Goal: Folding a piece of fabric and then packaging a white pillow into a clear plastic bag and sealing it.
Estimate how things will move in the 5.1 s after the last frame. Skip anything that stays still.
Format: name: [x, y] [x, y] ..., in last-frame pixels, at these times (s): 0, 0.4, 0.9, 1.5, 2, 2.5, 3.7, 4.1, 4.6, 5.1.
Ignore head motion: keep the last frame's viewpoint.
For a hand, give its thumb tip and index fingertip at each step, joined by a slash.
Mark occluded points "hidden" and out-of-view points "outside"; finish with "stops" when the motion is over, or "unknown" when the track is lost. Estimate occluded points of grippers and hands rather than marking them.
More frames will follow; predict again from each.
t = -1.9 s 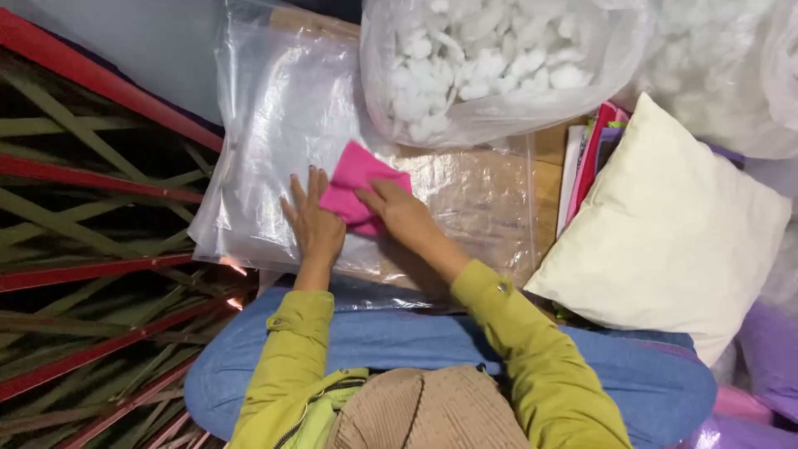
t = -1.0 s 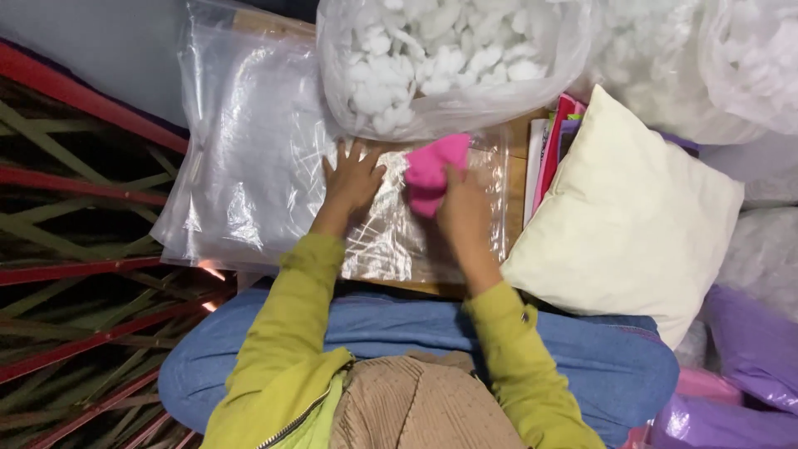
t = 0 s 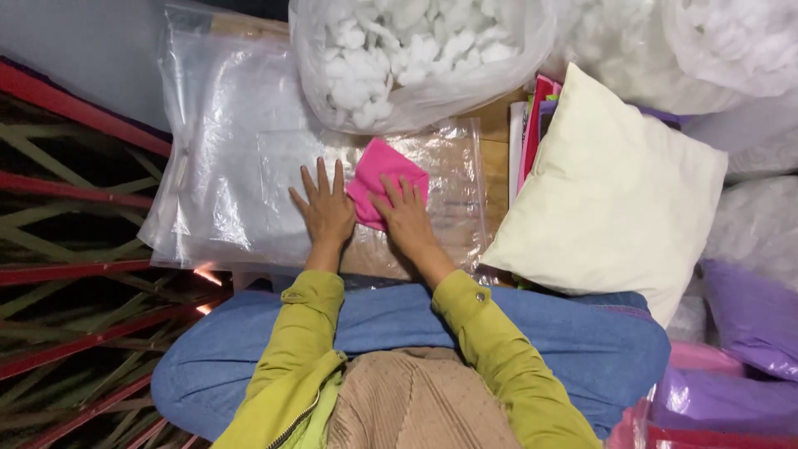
pink cloth: [387, 182] [397, 149] [435, 180] [438, 155] [412, 193] [421, 206] [408, 180] [413, 219] [396, 197] [472, 144]
clear plastic zip bag: [370, 200] [367, 196] [363, 192] [365, 197] [363, 198] [358, 172] [383, 189] [388, 192] [381, 191] [380, 193]
left hand: [347, 194]/[338, 163] [372, 177]/[357, 145] [383, 181]/[368, 152] [361, 170]/[337, 143] [388, 207]/[378, 176] [356, 191]/[334, 162] [357, 196]/[348, 167] [367, 231]/[354, 201] [349, 208]/[339, 178] [356, 173]/[340, 144]
right hand: [382, 215]/[369, 193] [400, 192]/[388, 156] [429, 218]/[432, 180] [428, 207]/[434, 163] [407, 237]/[406, 200] [411, 232]/[418, 209] [400, 215]/[385, 180] [410, 254]/[397, 220] [378, 235]/[374, 197] [457, 177]/[456, 141]

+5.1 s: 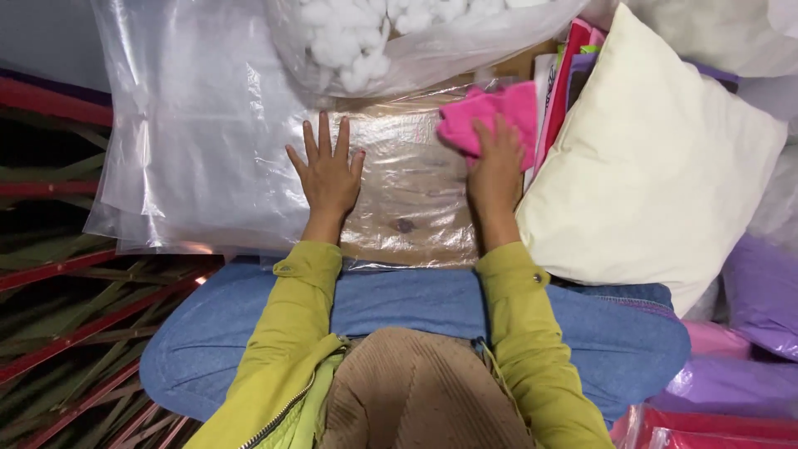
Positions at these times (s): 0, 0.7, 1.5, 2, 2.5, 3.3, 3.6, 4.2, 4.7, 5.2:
pink cloth: [493, 123] [241, 73] [250, 94] stops
clear plastic zip bag: [389, 175] [394, 175] [423, 150] [423, 59] [396, 92] [387, 70] [383, 86] [389, 72] [366, 112] [352, 135]
white pillow: [652, 166] [652, 166] [652, 166] [652, 166] [652, 166] [640, 170] [621, 174] [652, 152] [621, 145] [604, 143]
left hand: [363, 153]/[345, 120] [261, 130]/[201, 94] [408, 214]/[413, 189] [404, 138]/[404, 99] [469, 191]/[468, 159] [577, 151]/[582, 136] [493, 133]/[508, 94] [402, 174]/[403, 166] [428, 173]/[424, 177] [419, 143]/[420, 146]
right hand: [472, 159]/[474, 119] [306, 157]/[299, 109] [446, 222]/[443, 217] [446, 87]/[449, 73] [608, 193]/[617, 165] [660, 175]/[663, 178] [601, 194]/[659, 159] [543, 181]/[530, 163] [511, 179]/[500, 157] [466, 207]/[449, 182]

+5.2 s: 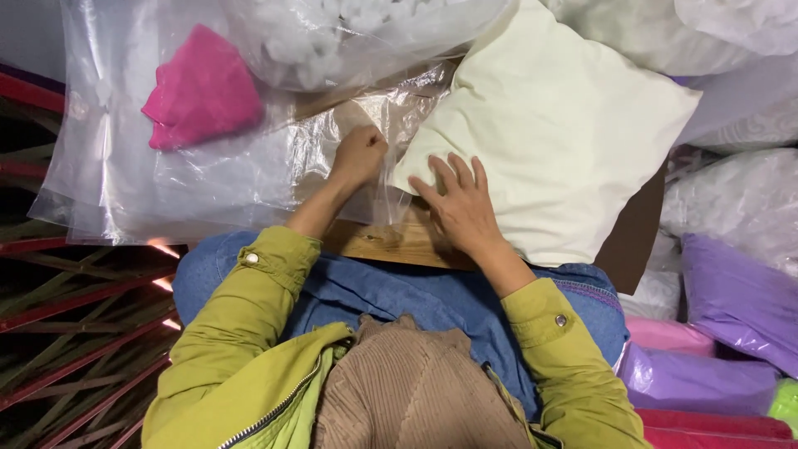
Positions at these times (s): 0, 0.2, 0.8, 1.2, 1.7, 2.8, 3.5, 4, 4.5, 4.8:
clear plastic zip bag: [318, 137] [317, 124] [314, 110] [308, 142] [301, 137] [325, 126] [317, 137] [353, 74] [356, 64] [357, 89]
white pillow: [546, 133] [547, 142] [534, 133] [521, 138] [504, 139] [509, 155] [485, 171] [524, 147] [539, 128] [522, 154]
left hand: [384, 145]/[385, 149] [365, 120]/[368, 122] [386, 127]/[391, 130] [411, 158]/[396, 142] [421, 156]/[422, 132] [425, 151]/[449, 113] [432, 143]/[445, 134] [408, 165]/[405, 153] [438, 159]/[427, 160] [429, 201]/[420, 200]
right hand: [429, 204]/[411, 178] [483, 207]/[458, 154] [457, 186]/[432, 158] [462, 165]/[463, 142] [479, 123]/[468, 102] [524, 106]/[519, 77] [467, 130]/[460, 109] [477, 176]/[496, 130] [506, 157]/[496, 130] [448, 220]/[440, 197]

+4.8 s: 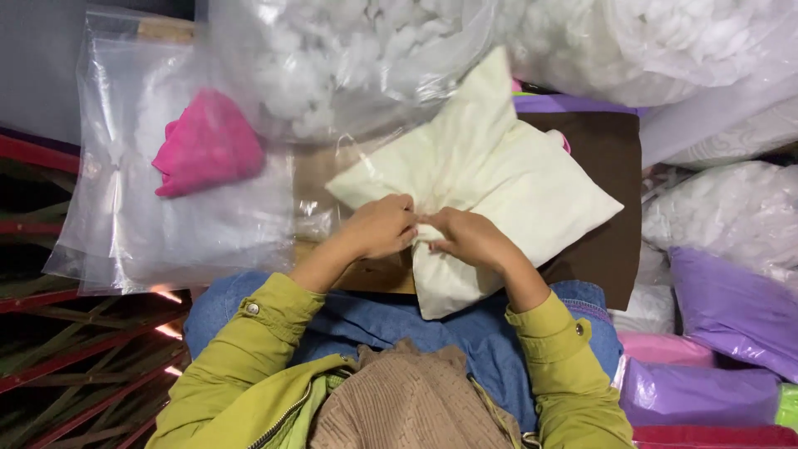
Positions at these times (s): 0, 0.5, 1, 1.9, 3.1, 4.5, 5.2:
clear plastic zip bag: [337, 131] [302, 158] [285, 171] [298, 163] [351, 114] [334, 136] [299, 176]
white pillow: [480, 190] [460, 206] [452, 221] [441, 229] [452, 206] [469, 205] [443, 223]
left hand: [412, 231]/[404, 230] [396, 186]/[398, 163] [364, 154]/[370, 132] [426, 197]/[431, 193] [381, 206]/[381, 201] [413, 193]/[410, 184] [408, 165]/[400, 170]
right hand: [431, 249]/[423, 227] [453, 182]/[487, 130] [442, 200]/[409, 197] [439, 217]/[420, 195] [473, 179]/[487, 150] [470, 175]/[508, 129] [435, 186]/[429, 187]

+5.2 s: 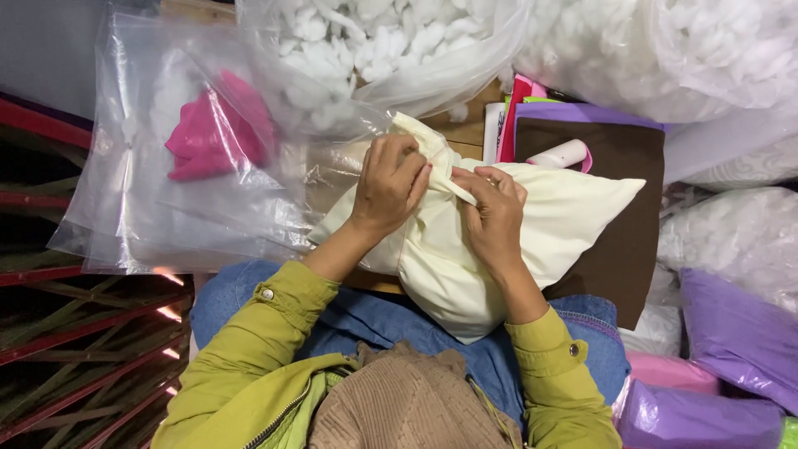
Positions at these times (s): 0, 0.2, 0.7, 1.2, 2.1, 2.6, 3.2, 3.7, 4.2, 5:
clear plastic zip bag: [318, 168] [300, 166] [313, 163] [349, 125] [364, 141] [351, 139] [322, 161] [318, 181] [339, 172] [386, 121]
white pillow: [461, 224] [444, 230] [442, 236] [460, 207] [530, 211] [483, 209] [469, 239] [439, 254] [422, 252] [488, 192]
left hand: [430, 163]/[420, 168] [448, 183]/[446, 186] [461, 210]/[457, 203] [416, 216]/[395, 204] [460, 256]/[451, 259] [441, 203]/[426, 203] [445, 173]/[439, 140] [436, 169]/[431, 174] [468, 207]/[465, 211] [418, 230]/[398, 230]
right hand: [455, 187]/[448, 187] [442, 197]/[436, 201] [438, 230]/[433, 231] [458, 224]/[471, 204] [486, 237]/[507, 242] [490, 173]/[545, 122] [474, 206]/[463, 198] [457, 230]/[450, 227] [434, 218]/[469, 169] [454, 272]/[443, 219]

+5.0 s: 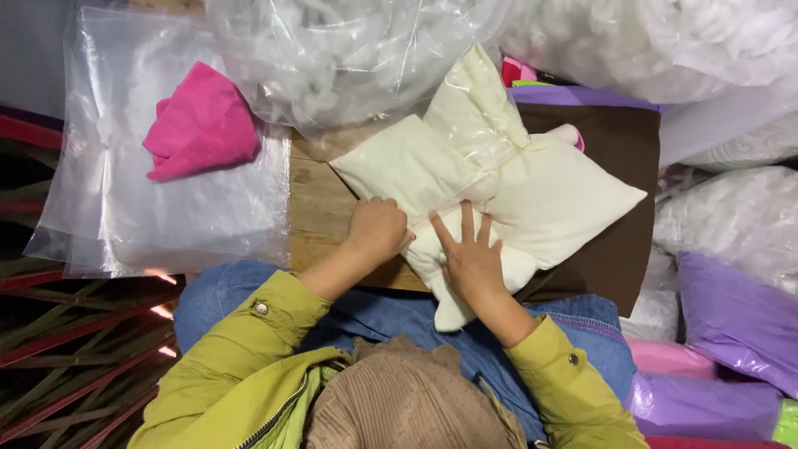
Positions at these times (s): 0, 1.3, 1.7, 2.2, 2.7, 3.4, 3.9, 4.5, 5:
clear plastic zip bag: [374, 118] [357, 126] [358, 138] [322, 157] [373, 137] [371, 134] [335, 151] [317, 166] [318, 165]
white pillow: [480, 187] [460, 179] [444, 191] [419, 212] [464, 192] [461, 169] [425, 186] [406, 206] [401, 205]
left hand: [410, 228]/[391, 228] [418, 251]/[409, 254] [433, 188]/[429, 176] [445, 171]/[437, 179] [429, 170]/[422, 151] [435, 235]/[423, 228] [444, 245]/[423, 245] [427, 150]/[432, 122] [435, 158]/[437, 147]
right hand: [448, 269]/[435, 215] [452, 243]/[449, 211] [497, 179]/[511, 168] [458, 204]/[458, 207] [529, 178]/[577, 128] [473, 227]/[463, 197] [472, 252]/[463, 215] [484, 177]/[479, 174] [499, 181]/[493, 170]

